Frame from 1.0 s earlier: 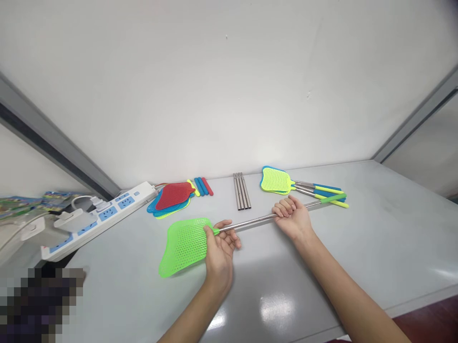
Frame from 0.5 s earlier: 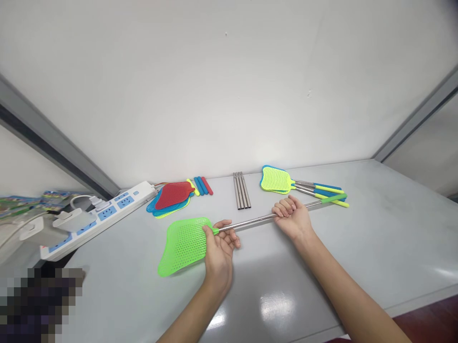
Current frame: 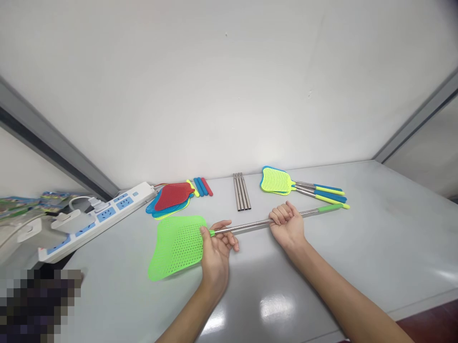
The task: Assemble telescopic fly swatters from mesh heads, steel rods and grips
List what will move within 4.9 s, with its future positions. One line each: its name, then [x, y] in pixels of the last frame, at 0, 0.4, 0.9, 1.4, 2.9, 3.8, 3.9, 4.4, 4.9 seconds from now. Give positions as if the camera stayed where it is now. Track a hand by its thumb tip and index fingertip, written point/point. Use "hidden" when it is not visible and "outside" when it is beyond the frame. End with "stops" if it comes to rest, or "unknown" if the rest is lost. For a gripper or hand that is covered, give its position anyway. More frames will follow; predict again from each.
left hand: [206, 227]/[230, 223] [208, 227]/[232, 224] [210, 227]/[237, 224] [213, 227]/[240, 225] [213, 229]/[239, 223] [213, 228]/[235, 224] stops

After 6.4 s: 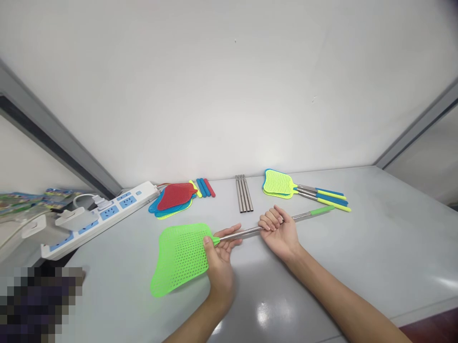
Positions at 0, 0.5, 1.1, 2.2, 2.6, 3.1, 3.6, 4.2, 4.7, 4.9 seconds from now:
green telescopic fly swatter: [245, 232] [244, 235] [248, 237] [254, 237] [256, 237] [260, 237] [261, 233] [256, 231] [256, 227] [257, 224]
left hand: [210, 236]/[232, 231] [212, 237]/[235, 233] [218, 242]/[243, 235] [220, 241]/[242, 227] [219, 242]/[242, 227] [217, 240]/[244, 229] [219, 239]/[244, 227] [222, 234]/[237, 221] [218, 232]/[232, 221] [222, 229]/[231, 221]
right hand: [276, 207]/[282, 223] [270, 210]/[278, 225] [268, 211]/[275, 227] [261, 217]/[258, 224] [259, 218]/[253, 221] [257, 219]/[246, 216] [258, 218]/[247, 212] [264, 213]/[263, 209] [269, 210]/[269, 206] [273, 207]/[274, 204]

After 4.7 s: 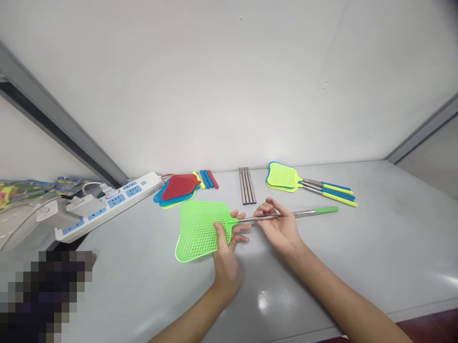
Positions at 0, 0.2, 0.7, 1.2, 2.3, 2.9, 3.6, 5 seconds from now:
green telescopic fly swatter: [258, 218] [259, 216] [277, 208] [275, 213] [281, 216] [281, 217] [279, 215] [268, 211]
left hand: [220, 222]/[234, 212] [224, 219]/[233, 212] [199, 208]/[198, 200] [249, 235]/[244, 205] [250, 248]/[250, 210] [250, 248]/[251, 211] [251, 246]/[249, 210] [242, 236]/[247, 217]
right hand: [272, 202]/[272, 198] [276, 199]/[277, 197] [297, 195]/[299, 203] [287, 195]/[291, 204] [289, 197]/[292, 210] [287, 198]/[288, 211] [284, 198]/[287, 210] [299, 189]/[300, 192]

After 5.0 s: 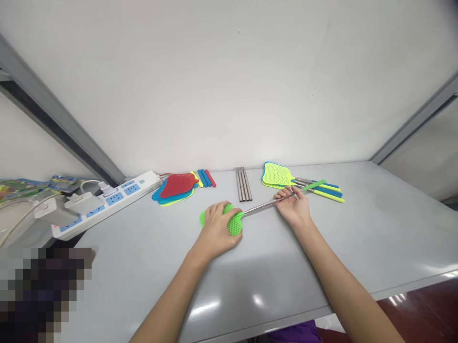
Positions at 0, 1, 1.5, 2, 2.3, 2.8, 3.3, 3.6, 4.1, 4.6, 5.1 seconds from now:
green telescopic fly swatter: [263, 207] [255, 213] stops
left hand: [238, 230]/[243, 213] [238, 220]/[235, 223] [237, 224]/[240, 223] [254, 230]/[262, 225] [265, 241]/[273, 236] [253, 230]/[250, 212] [250, 227]/[245, 208] [246, 224]/[239, 205] [243, 222]/[234, 204] [243, 224]/[233, 208] unknown
right hand: [291, 187]/[292, 189] [301, 188]/[303, 191] stops

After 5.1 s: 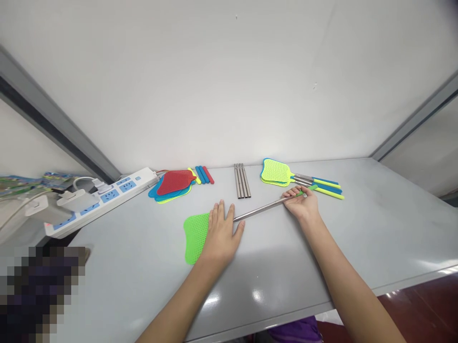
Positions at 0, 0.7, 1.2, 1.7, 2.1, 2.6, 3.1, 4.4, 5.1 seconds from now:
right hand: [299, 188]/[302, 191] [298, 188]/[302, 191] [298, 189]/[302, 192] [297, 188]/[301, 191] [297, 188]/[301, 192] [298, 188]/[301, 191] [298, 188]/[301, 191] [299, 187]/[303, 194] [325, 180]/[309, 187]

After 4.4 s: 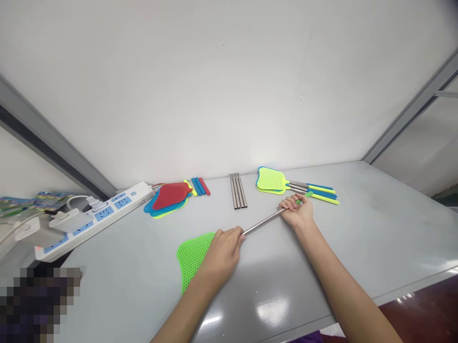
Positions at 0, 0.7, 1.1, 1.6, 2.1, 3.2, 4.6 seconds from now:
green telescopic fly swatter: [247, 232] [247, 227] [246, 229] [246, 231] [244, 234] [243, 237] [236, 232]
left hand: [244, 236]/[245, 244] [240, 233]/[242, 244] [238, 235]/[240, 246] [238, 237]/[239, 248] [237, 239]/[238, 249] [237, 240]/[240, 253] [241, 231]/[240, 240]
right hand: [295, 194]/[299, 201] [319, 186]/[304, 194] [313, 184]/[300, 186] [316, 189]/[304, 202] [317, 190]/[304, 204] [289, 193]/[296, 209] [279, 198]/[278, 201]

